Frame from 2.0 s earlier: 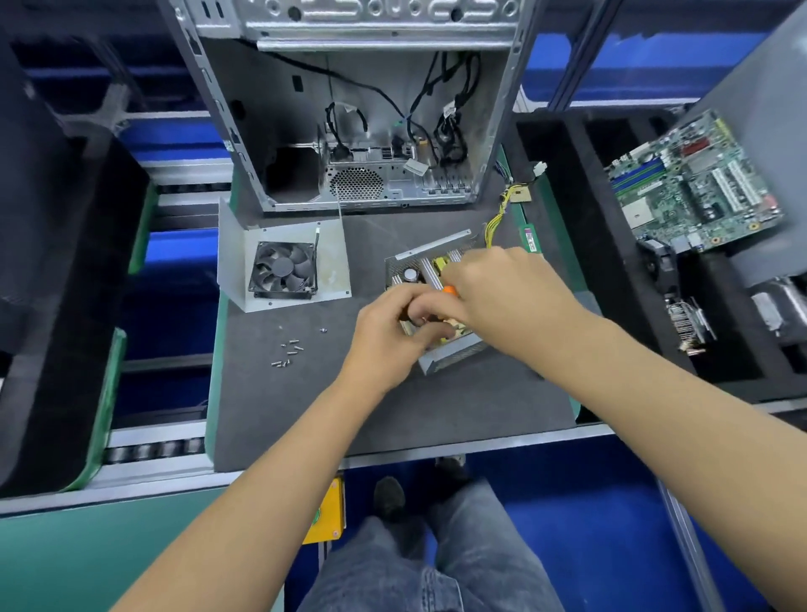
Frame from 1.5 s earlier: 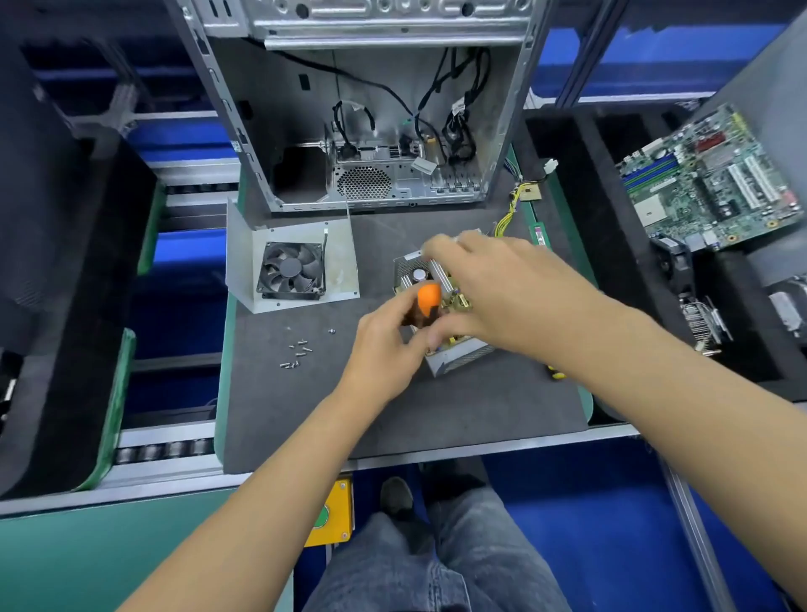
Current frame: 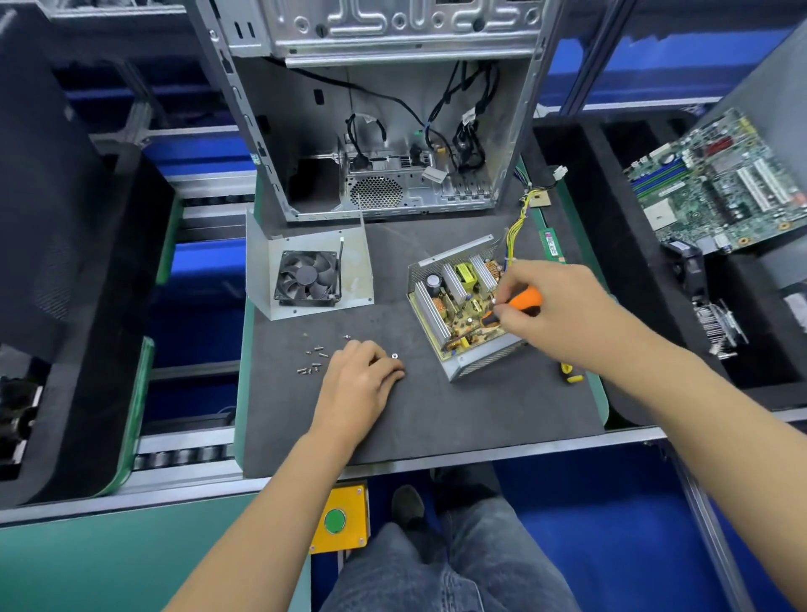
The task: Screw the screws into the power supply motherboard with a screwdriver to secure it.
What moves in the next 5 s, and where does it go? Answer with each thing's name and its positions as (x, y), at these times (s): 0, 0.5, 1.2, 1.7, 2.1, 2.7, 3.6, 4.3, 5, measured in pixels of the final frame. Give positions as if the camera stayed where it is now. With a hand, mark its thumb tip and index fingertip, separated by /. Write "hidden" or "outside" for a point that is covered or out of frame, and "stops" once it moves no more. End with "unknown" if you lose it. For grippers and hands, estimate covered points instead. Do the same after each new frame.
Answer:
orange and black screwdriver: (507, 309) (514, 312) (497, 322) (481, 287) (470, 263) (451, 238) (437, 247) (431, 249) (423, 241)
small silver screw: hidden hidden (411, 335) (407, 325) (407, 308) (397, 273) hidden hidden hidden
left hand: (398, 371)/(396, 369) (393, 343)/(397, 340) (405, 341)/(411, 329) (403, 330)/(403, 305) (407, 315)/(404, 294) (416, 315)/(391, 280) (447, 349)/(396, 271) (448, 346)/(397, 268) (448, 349)/(403, 279)
right hand: (497, 309)/(499, 309) (527, 302)/(540, 299) (506, 312)/(515, 309) (477, 272)/(498, 267) (464, 238)/(476, 250) (444, 218)/(465, 225) (412, 246)/(435, 242) (407, 248)/(430, 244) (412, 243)/(424, 231)

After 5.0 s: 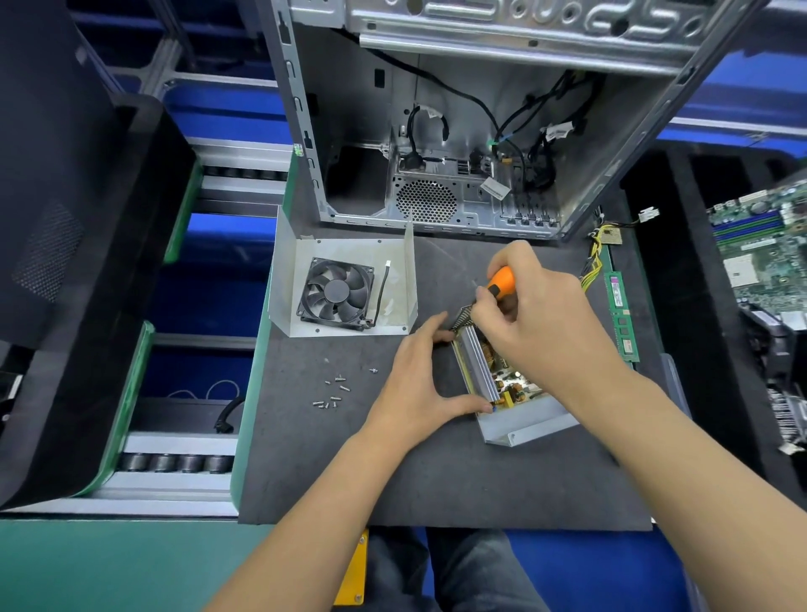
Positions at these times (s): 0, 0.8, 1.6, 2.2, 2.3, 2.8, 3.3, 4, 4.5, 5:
orange and black screwdriver: (493, 291) (504, 288) (507, 305) (519, 308) (521, 307) (523, 298) (510, 290) (506, 288) (500, 291) (500, 292)
left hand: (492, 410)/(448, 314) (494, 410)/(448, 314) (458, 363)/(444, 322) (429, 339)/(439, 324) (430, 339)/(440, 322) (440, 352)/(442, 317) (492, 408)/(445, 305) (500, 408)/(449, 309) (498, 409)/(449, 310) (490, 394)/(450, 318)
right hand: (478, 291)/(496, 280) (486, 288)/(491, 274) (517, 270)/(525, 287) (547, 267)/(549, 287) (543, 266)/(551, 286) (532, 272)/(557, 267) (489, 290)/(514, 280) (483, 290)/(507, 279) (475, 292)/(501, 282) (476, 293)/(502, 283)

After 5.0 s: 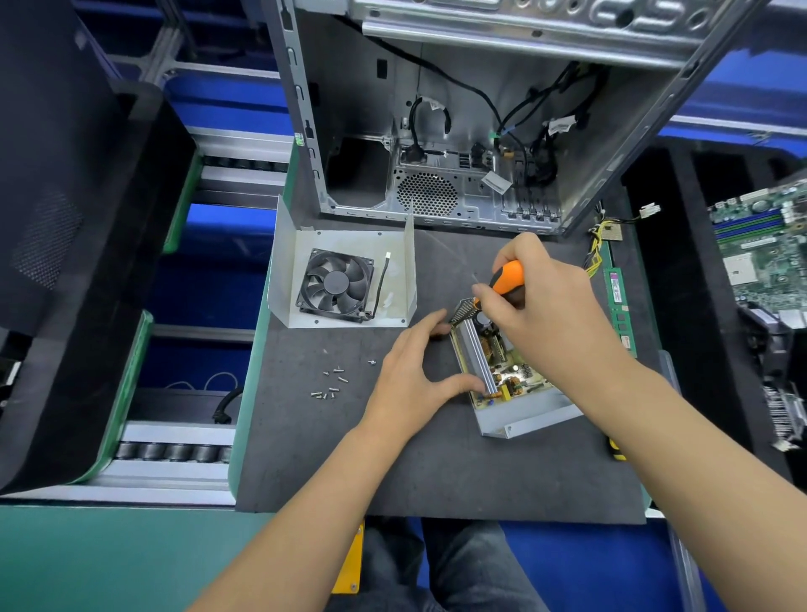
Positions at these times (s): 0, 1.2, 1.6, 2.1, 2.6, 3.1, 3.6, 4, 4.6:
orange and black screwdriver: (499, 284) (498, 285) (496, 283) (489, 293) (494, 296) (517, 306) (527, 310) (525, 313) (523, 296)
small silver screw: hidden hidden hidden hidden hidden (438, 335) (445, 337) (444, 342) (453, 344)
left hand: (488, 386)/(449, 310) (486, 386)/(450, 313) (486, 387)/(451, 315) (489, 383)/(453, 312) (455, 351)/(439, 318) (429, 336)/(444, 322) (439, 341)/(448, 330) (438, 346)/(441, 334) (444, 344)/(452, 330)
right hand: (475, 285)/(501, 275) (474, 285)/(501, 273) (479, 286)/(489, 274) (474, 290)/(481, 280) (494, 287)/(497, 285) (543, 293)/(537, 295) (554, 298)/(547, 296) (543, 299)/(545, 295) (531, 269)/(545, 287)

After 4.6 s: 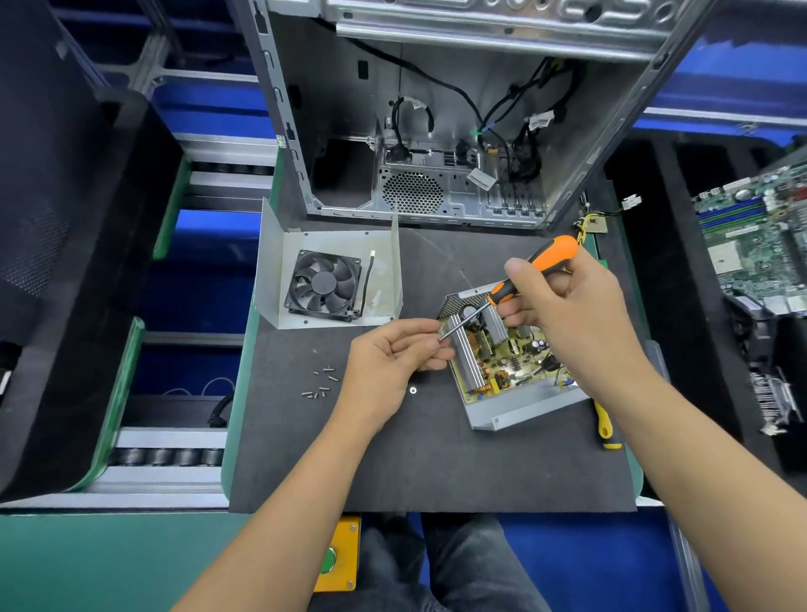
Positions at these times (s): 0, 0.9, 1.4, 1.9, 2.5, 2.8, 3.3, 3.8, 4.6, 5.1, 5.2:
orange and black screwdriver: (506, 289) (479, 270) (475, 273) (473, 279) (476, 285) (482, 281) (508, 278) (524, 283) (535, 294) (527, 298) (523, 298)
small silver screw: (440, 339) hidden hidden hidden hidden hidden hidden hidden (436, 313) (431, 311) (428, 310)
left hand: (432, 340)/(439, 326) (485, 402)/(435, 291) (482, 398)/(431, 293) (483, 397)/(432, 295) (480, 396)/(434, 305) (423, 333)/(417, 313) (436, 317)/(432, 325) (424, 333)/(437, 335) (436, 321)/(443, 311) (429, 318)/(434, 310) (425, 317)/(431, 309)
right hand: (512, 262)/(527, 279) (461, 273)/(482, 268) (456, 278)/(477, 271) (450, 288)/(476, 277) (454, 287)/(479, 278) (478, 264)/(500, 265) (514, 259)/(535, 261) (533, 267)/(552, 268) (561, 268)/(563, 282) (547, 271)/(548, 288) (541, 273)/(543, 289)

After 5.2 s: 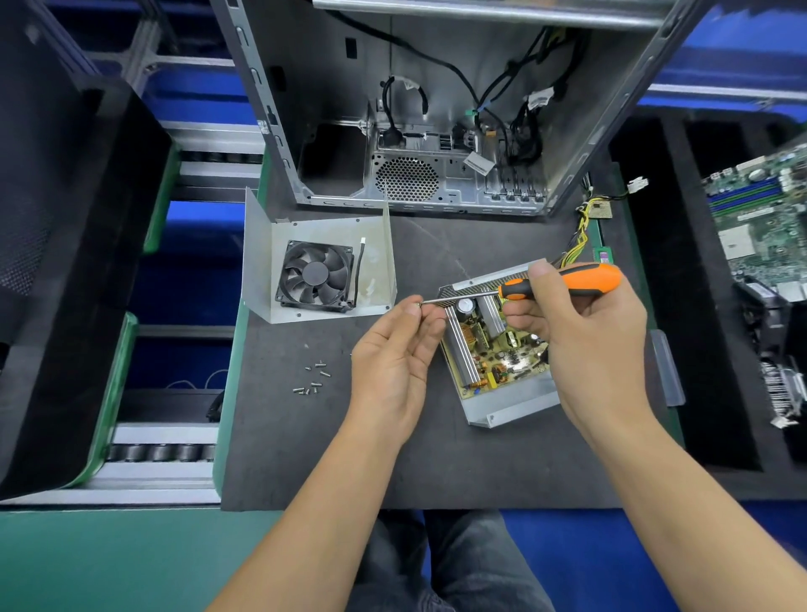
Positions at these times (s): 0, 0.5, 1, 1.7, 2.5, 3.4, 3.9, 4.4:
orange and black screwdriver: (520, 289) (510, 292) (508, 293) (517, 292) (516, 276) (492, 269) (490, 278) (483, 279)
left hand: (418, 310)/(424, 302) (414, 303)/(419, 297) (416, 302)/(420, 296) (417, 304)/(425, 298) (452, 359)/(407, 298) (487, 392)/(418, 276) stops
right hand: (538, 263)/(540, 279) (531, 266)/(532, 282) (528, 270)/(533, 286) (534, 265)/(543, 280) (528, 236)/(561, 259) (470, 258)/(504, 261) (469, 269)/(499, 268) (459, 274)/(494, 271)

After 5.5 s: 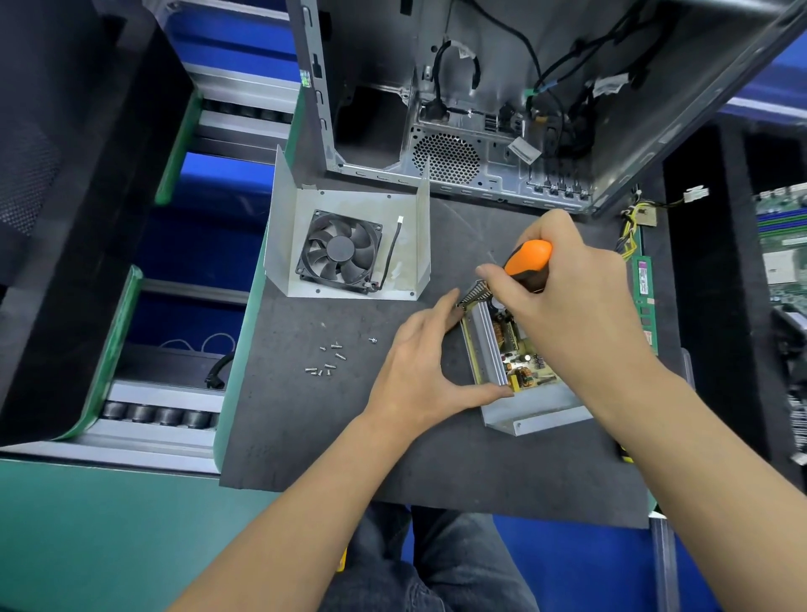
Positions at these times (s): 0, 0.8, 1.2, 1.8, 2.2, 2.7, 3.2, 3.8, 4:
orange and black screwdriver: (512, 268) (517, 254) (521, 257) (525, 264) (523, 261) (521, 265) (527, 261) (527, 280) (550, 278)
left hand: (508, 393)/(454, 288) (510, 393)/(459, 292) (508, 391)/(458, 291) (509, 389)/(459, 294) (507, 390)/(461, 295) (511, 389)/(461, 294) (508, 390)/(460, 294) (510, 396)/(464, 292) (459, 327)/(446, 298)
right hand: (478, 263)/(521, 254) (473, 243)/(513, 246) (494, 248)/(513, 248) (498, 257)/(520, 256) (494, 252)/(515, 253) (508, 265)/(518, 255) (487, 253)/(514, 256) (526, 263)/(539, 271) (564, 267)/(576, 272)

